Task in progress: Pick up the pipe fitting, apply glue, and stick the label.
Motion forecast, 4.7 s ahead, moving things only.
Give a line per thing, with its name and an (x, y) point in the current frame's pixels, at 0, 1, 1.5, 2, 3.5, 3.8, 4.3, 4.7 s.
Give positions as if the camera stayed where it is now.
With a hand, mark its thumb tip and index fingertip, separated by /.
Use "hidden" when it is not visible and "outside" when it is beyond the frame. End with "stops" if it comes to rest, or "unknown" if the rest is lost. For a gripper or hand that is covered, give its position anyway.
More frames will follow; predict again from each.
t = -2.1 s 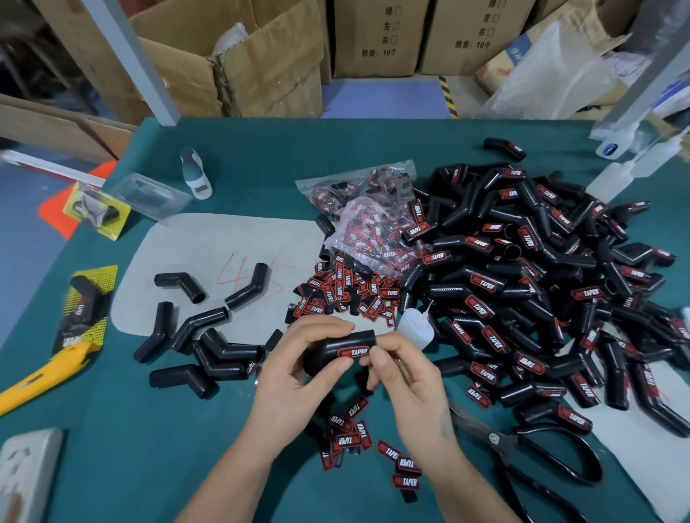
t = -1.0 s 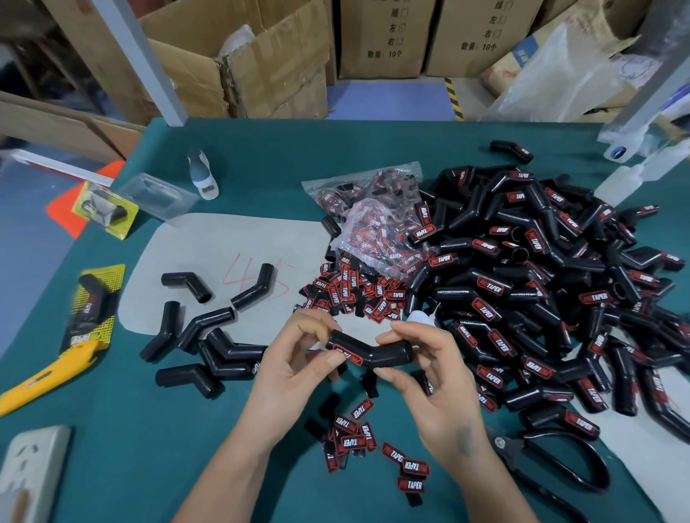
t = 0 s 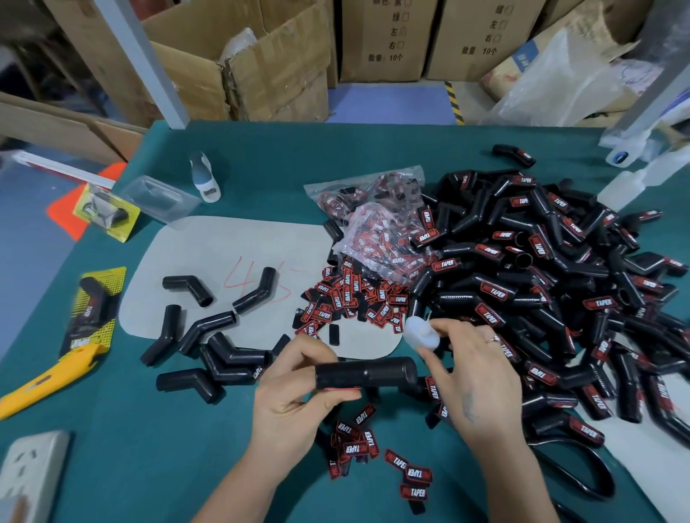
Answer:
black elbow pipe fitting with red label: (365, 373) (343, 335) stops
white squeeze glue bottle with needle tip: (422, 334) (483, 355) (450, 371) (450, 372) (452, 373) (454, 371) stops
left hand: (356, 377)/(356, 377) (332, 350)/(336, 353) stops
right hand: (418, 343)/(429, 330) (462, 386)/(496, 343) (448, 376)/(463, 343) (442, 373)/(455, 348) (445, 378)/(457, 348) (447, 373)/(456, 348) (449, 373)/(457, 350) (452, 373)/(462, 346)

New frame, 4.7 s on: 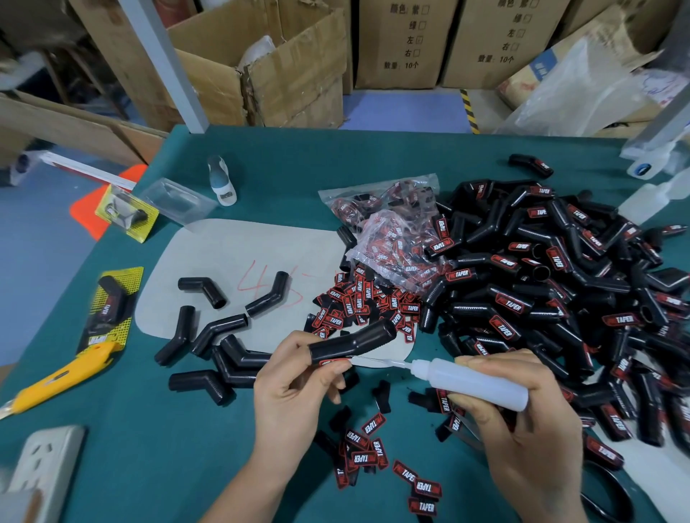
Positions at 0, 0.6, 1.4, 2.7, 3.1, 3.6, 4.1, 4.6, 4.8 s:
black elbow pipe fitting with red label: (354, 343) (354, 343) (352, 342) (361, 347) (363, 347) (370, 364) (376, 370) stops
white squeeze glue bottle with needle tip: (473, 384) (475, 384) (475, 384) (436, 357) (444, 353) stops
left hand: (341, 358)/(347, 364) (343, 357)/(347, 363) (343, 357)/(341, 367) (351, 356)/(356, 350) (354, 359)/(357, 351) (361, 371)/(366, 359) (370, 374)/(371, 364) (367, 377)/(368, 368) (367, 377)/(370, 362)
right hand: (466, 386)/(477, 359) (465, 390)/(479, 362) (465, 384)/(476, 359) (425, 361)/(436, 347) (439, 365)/(476, 301) (387, 386)/(395, 341) (388, 383)/(389, 355) stops

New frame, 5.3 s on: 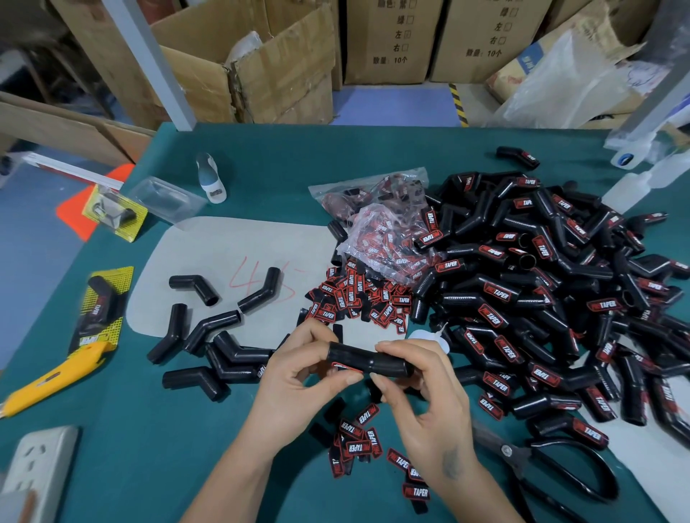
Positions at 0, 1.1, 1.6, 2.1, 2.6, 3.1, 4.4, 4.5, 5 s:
black elbow pipe fitting with red label: (369, 361) (369, 363) (370, 361) (376, 363) (377, 362) (377, 361) (380, 349) stops
left hand: (362, 366)/(362, 354) (361, 365)/(361, 350) (357, 363)/(363, 353) (362, 364)/(367, 362) (354, 366)/(365, 368) (349, 363)/(362, 368) (356, 356)/(369, 354) (356, 356)/(370, 351) (367, 357)/(372, 359)
right hand: (381, 375)/(383, 345) (381, 376)/(383, 346) (382, 374)/(382, 344) (377, 374)/(383, 344) (377, 372)/(383, 342) (377, 370)/(383, 340) (369, 364)/(379, 325) stops

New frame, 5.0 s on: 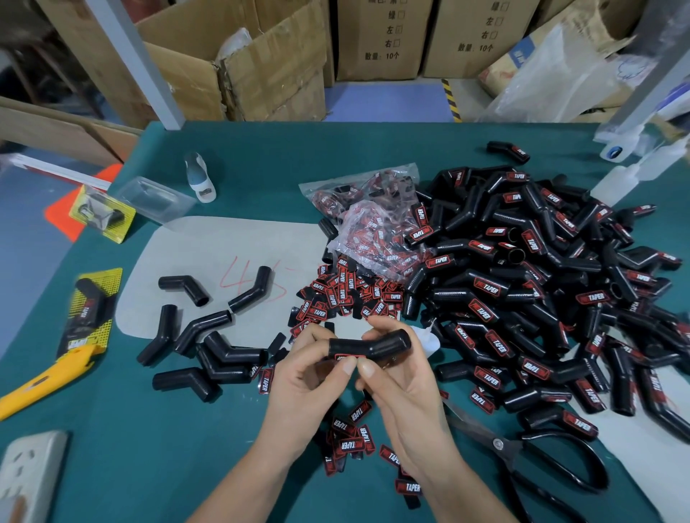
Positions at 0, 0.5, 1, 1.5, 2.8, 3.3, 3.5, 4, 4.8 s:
black elbow pipe fitting with red label: (370, 348) (368, 349) (369, 347) (361, 348) (335, 351) (340, 352) (339, 351) (337, 355) (335, 361)
left hand: (357, 355)/(363, 356) (351, 353)/(358, 357) (353, 354)/(354, 352) (348, 366)/(349, 338) (345, 360)/(335, 333) (350, 367)/(344, 337) (352, 366)/(346, 337) (349, 359)/(346, 335) (347, 365)/(346, 342)
right hand: (360, 361)/(369, 322) (359, 357)/(368, 320) (359, 361)/(372, 319) (357, 372)/(367, 314) (362, 365)/(370, 339) (358, 364)/(371, 339) (359, 362)/(366, 340) (360, 359)/(366, 337) (362, 367)/(374, 343)

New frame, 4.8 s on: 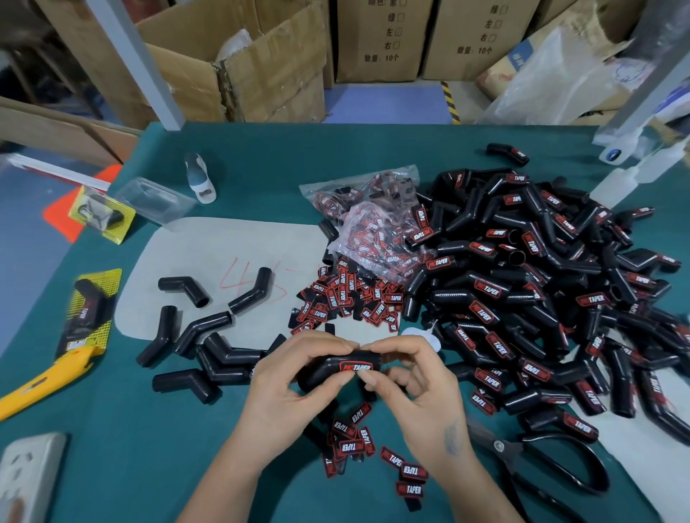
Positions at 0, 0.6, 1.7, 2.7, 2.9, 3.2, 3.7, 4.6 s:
black elbow pipe fitting with red label: (336, 363) (336, 361) (331, 356) (333, 361) (331, 361) (332, 358) (328, 352) (326, 349)
white squeeze glue bottle with needle tip: (426, 339) (426, 339) (418, 343) (478, 333) (487, 339) (492, 342) (495, 346) (483, 357)
left hand: (348, 368)/(347, 344) (345, 365)/(350, 339) (336, 360)/(334, 337) (344, 370)/(328, 344) (342, 366)/(329, 349) (332, 362)/(340, 350) (324, 361)/(347, 356) (318, 360)/(342, 351)
right hand: (363, 369)/(375, 345) (366, 368)/(375, 345) (411, 357)/(431, 328) (464, 354)/(479, 325) (466, 362)/(486, 325) (484, 355)/(495, 313) (492, 358)/(500, 317) (481, 368)/(502, 333)

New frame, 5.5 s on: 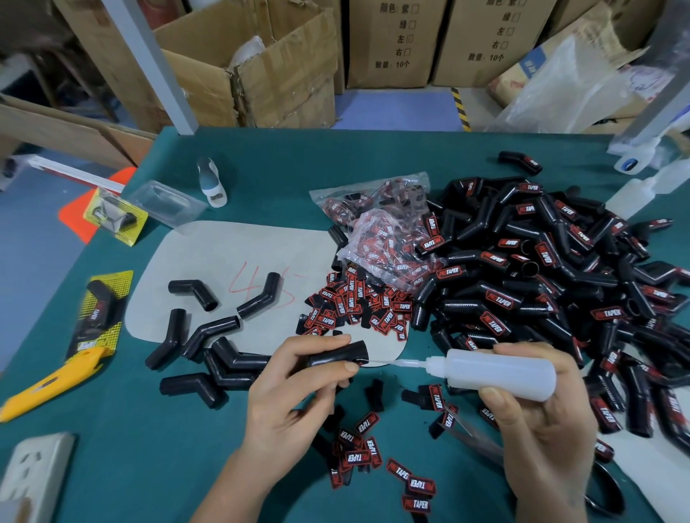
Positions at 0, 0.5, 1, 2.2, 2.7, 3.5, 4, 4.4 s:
white squeeze glue bottle with needle tip: (496, 373) (497, 373) (496, 374) (495, 373) (518, 363) (486, 350) stops
left hand: (324, 367)/(349, 360) (324, 367)/(349, 360) (324, 368)/(351, 361) (322, 367)/(351, 362) (327, 360)/(348, 354) (345, 369)/(345, 360) (339, 370)/(345, 377) (332, 369)/(339, 374)
right hand: (504, 373)/(510, 340) (505, 374)/(511, 341) (494, 376)/(511, 344) (485, 381)/(511, 349) (506, 376)/(525, 341) (478, 363)/(487, 331) (483, 364)/(484, 331) (486, 364)/(486, 329)

